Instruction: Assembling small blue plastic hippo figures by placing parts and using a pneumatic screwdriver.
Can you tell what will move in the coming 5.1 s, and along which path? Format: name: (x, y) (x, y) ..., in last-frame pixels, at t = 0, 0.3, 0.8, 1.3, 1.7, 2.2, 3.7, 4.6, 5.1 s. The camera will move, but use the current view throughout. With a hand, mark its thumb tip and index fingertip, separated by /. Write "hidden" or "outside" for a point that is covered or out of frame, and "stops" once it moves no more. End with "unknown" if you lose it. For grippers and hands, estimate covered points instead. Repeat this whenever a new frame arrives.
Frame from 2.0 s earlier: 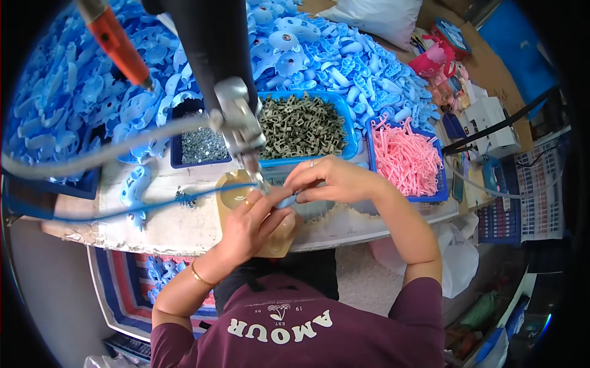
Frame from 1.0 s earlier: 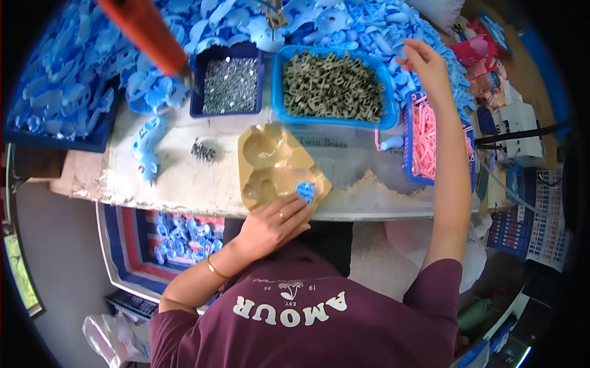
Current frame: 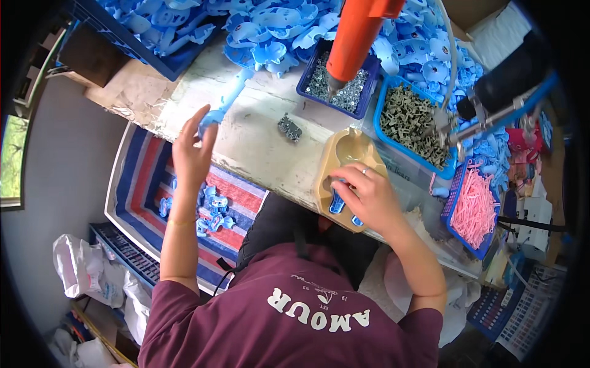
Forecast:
blue hippo body shell: (221, 106) (275, 191) (364, 183) (370, 180) (372, 180) (369, 181) (354, 177) stops
small olive-gray plastic clip: hidden hidden hidden hidden hidden (424, 136) (404, 181) (388, 180) (376, 188)
pink plastic lever: hidden hidden hidden hidden hidden hidden (467, 187) (426, 193) (379, 193)
left hand: (215, 126)/(210, 109) (241, 141)/(267, 152) (333, 200)/(347, 165) (356, 211)/(372, 179) (357, 211)/(373, 182) (355, 209)/(371, 182) (377, 177)/(377, 172) (373, 175)/(372, 176) (372, 173)/(369, 183)
right hand: (335, 188)/(333, 175) (320, 195)/(297, 169) (359, 214)/(382, 171) (368, 215)/(384, 183) (365, 217)/(382, 186) (413, 135)/(419, 129) (464, 184)/(466, 191) (419, 190)/(421, 180) (374, 198)/(382, 188)

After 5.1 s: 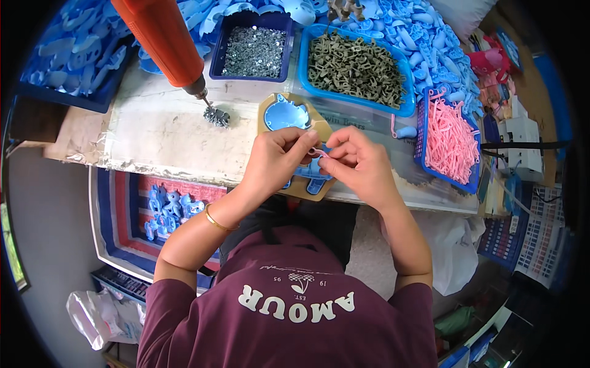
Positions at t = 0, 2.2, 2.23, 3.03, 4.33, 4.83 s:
small olive-gray plastic clip: (312, 150) hidden hidden (269, 155) hidden hidden
pink plastic lever: (322, 154) (304, 154) (303, 154) (309, 159) stops
orange power screwdriver: (161, 39) hidden hidden (272, 7) (390, 52) (375, 89)
left hand: (313, 134)/(316, 145) (282, 172)/(288, 157) (282, 172)/(289, 157) (274, 63)/(265, 57) (318, 156)/(318, 143) (312, 178)/(317, 154)
right hand: (324, 160)/(330, 147) (323, 161)/(328, 157) (320, 160)/(324, 154) (225, 27)/outside (319, 95)/(318, 65) (331, 119)/(333, 92)

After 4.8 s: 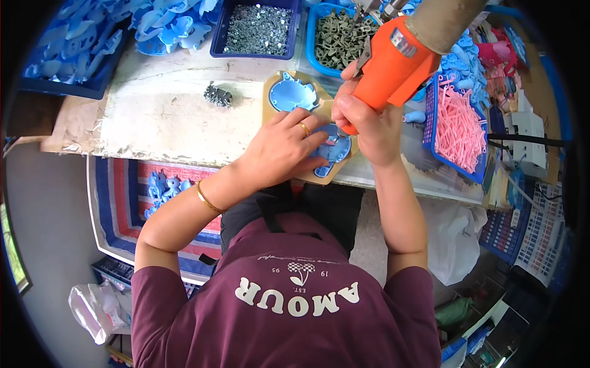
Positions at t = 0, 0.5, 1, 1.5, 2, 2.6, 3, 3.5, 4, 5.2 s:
small blue plastic hippo leg: (322, 170) (322, 170) (322, 170) (322, 170) (322, 170) (322, 170) (322, 170) (210, 229) hidden hidden
blue hippo body shell: (312, 124) (312, 124) (312, 124) (312, 124) (312, 124) (312, 124) (313, 127) (187, 195) hidden hidden
pink plastic lever: (329, 142) (329, 142) (329, 142) (329, 142) (329, 142) (329, 142) (329, 142) (199, 205) hidden hidden
orange power screwdriver: (389, 69) (386, 76) (235, 6) stops
black pneumatic tool with blue hose: (383, 9) (383, 9) (383, 9) (405, 13) (419, 42) (388, 39) (391, 29) outside stops
small blue plastic hippo leg: hidden hidden hidden hidden hidden hidden hidden hidden (451, 59) (331, 155)
left hand: (319, 161)/(325, 136) (318, 160)/(324, 137) (297, 162)/(306, 140) (301, 160)/(305, 134) (313, 140)/(307, 131) (297, 161)/(289, 120) (299, 155)/(295, 125) (175, 227)/(172, 198) (303, 176)/(323, 138) (316, 183)/(325, 167)
right hand: (344, 97)/(345, 69) (339, 101)/(344, 79) (456, 45)/outside unknown

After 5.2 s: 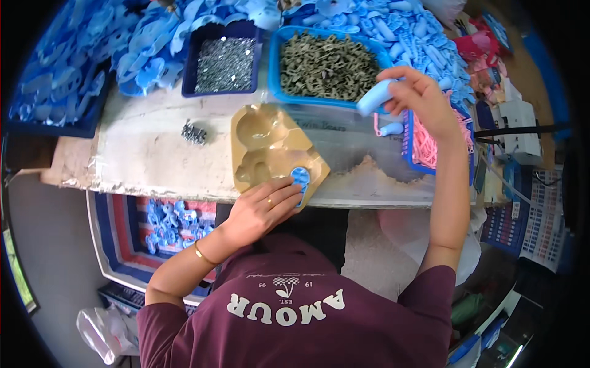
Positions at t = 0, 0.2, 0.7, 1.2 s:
small blue plastic hippo leg: (301, 182) (302, 175) (297, 194) (297, 194)
small blue plastic hippo leg: (376, 97) (309, 151) (271, 181) (264, 180)
left hand: (293, 208)/(298, 193) (294, 206)/(300, 190) (187, 136)/(183, 125) (124, 47)/(128, 43)
right hand: (392, 83)/(382, 73) (315, 129)/(319, 131) (265, 180)/(274, 160) (265, 170)/(272, 162)

